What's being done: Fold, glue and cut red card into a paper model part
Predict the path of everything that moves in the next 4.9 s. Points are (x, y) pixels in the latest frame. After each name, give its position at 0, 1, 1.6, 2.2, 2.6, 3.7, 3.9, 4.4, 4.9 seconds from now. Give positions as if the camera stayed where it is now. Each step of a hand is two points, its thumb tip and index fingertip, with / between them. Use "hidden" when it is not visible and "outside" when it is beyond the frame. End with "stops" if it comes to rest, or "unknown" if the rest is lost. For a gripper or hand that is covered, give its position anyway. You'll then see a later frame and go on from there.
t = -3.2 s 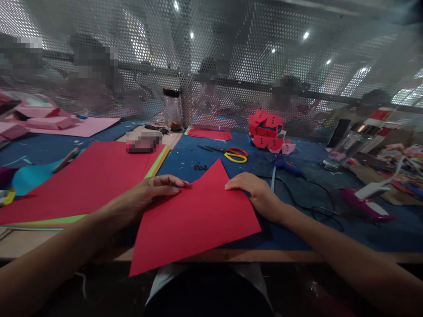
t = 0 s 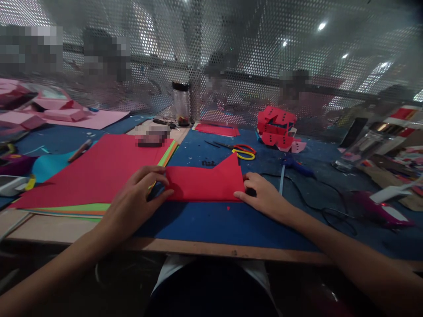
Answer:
left hand: (172, 188)/(167, 185) (188, 228)/(202, 202) (188, 229)/(201, 203) (189, 229)/(202, 202) (190, 226)/(204, 202) (209, 221)/(224, 198) (209, 221)/(223, 198) (210, 222)/(222, 198) (213, 223)/(222, 200)
right hand: (235, 193)/(247, 197) (235, 193)/(247, 197) (236, 195)/(248, 197) (239, 190)/(247, 196) (239, 193)/(247, 196) (240, 193)/(245, 191) (241, 193)/(244, 191) (240, 187)/(240, 188) (223, 196)/(226, 195)

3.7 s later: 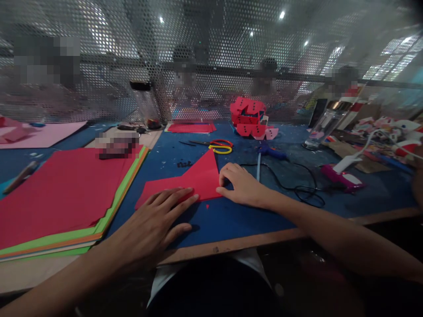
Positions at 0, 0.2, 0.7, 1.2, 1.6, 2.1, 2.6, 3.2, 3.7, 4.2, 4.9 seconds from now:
left hand: (190, 224)/(202, 197) (189, 225)/(201, 198) (191, 225)/(201, 198) (193, 226)/(201, 200) (192, 224)/(200, 203) (191, 223)/(201, 204) (190, 225)/(202, 206) (197, 196)/(197, 199) (195, 198)/(197, 193) (186, 199)/(192, 191) (173, 201)/(177, 192)
right hand: (219, 189)/(224, 186) (220, 188)/(223, 186) (217, 184)/(218, 184) (202, 195)/(205, 193) (203, 198)/(205, 194) (214, 196)/(210, 193) (231, 193)/(222, 193) (211, 195)/(206, 196) stops

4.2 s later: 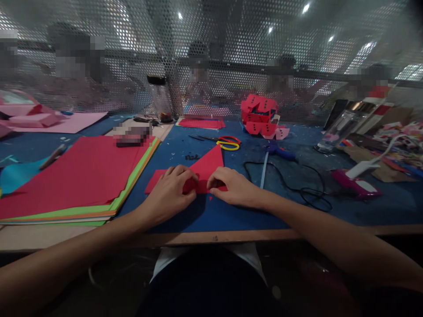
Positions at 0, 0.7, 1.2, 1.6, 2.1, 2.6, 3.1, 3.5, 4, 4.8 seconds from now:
red card sheet with a pointed corner: (200, 175) (195, 178) (193, 178) (192, 179) stops
left hand: (191, 190)/(197, 183) (178, 190)/(183, 182) (168, 190)/(173, 177) (160, 191)/(166, 173) (159, 188)/(160, 168) (155, 184)/(155, 168) (162, 190)/(161, 173) (158, 186)/(159, 172) (157, 185)/(157, 171) (160, 189)/(163, 176)

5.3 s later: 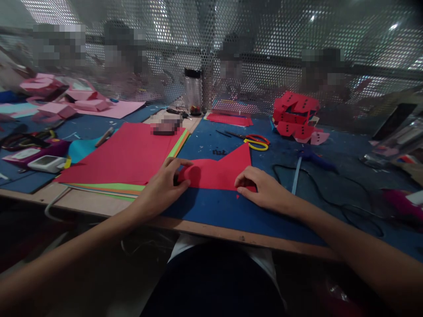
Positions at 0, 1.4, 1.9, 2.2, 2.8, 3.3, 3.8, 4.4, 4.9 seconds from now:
left hand: (190, 179)/(193, 166) (188, 176)/(189, 177) (189, 176)/(192, 175) (190, 178)/(193, 175) (189, 178)/(191, 171) (186, 180)/(193, 171) (183, 183)/(195, 171) stops

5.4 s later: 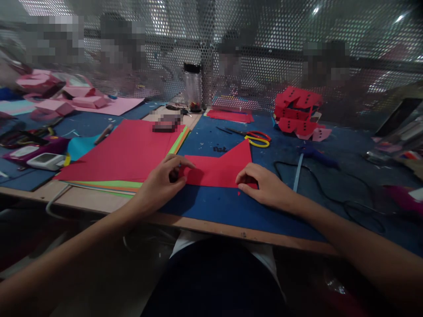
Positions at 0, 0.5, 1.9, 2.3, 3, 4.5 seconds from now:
left hand: (188, 174)/(194, 169) (188, 174)/(190, 162) (186, 178)/(195, 165) (188, 174)/(196, 165) (183, 174)/(188, 157) (188, 174)/(187, 175)

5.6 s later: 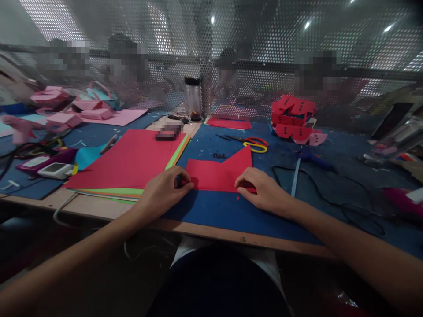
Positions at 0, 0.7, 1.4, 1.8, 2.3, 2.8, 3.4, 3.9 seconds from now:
left hand: (192, 183)/(188, 182) (189, 184)/(189, 180) (186, 182)/(190, 175) (186, 183)/(189, 174) (183, 185)/(188, 168) (185, 183)/(188, 164) (183, 176)/(184, 174) (186, 173)/(185, 168)
right hand: (241, 189)/(239, 188) (241, 189)/(238, 189) (241, 188)/(238, 189) (241, 189)/(238, 188) (241, 188)/(238, 189) (242, 183)/(238, 182) (249, 166)/(250, 160) (254, 164)/(255, 161)

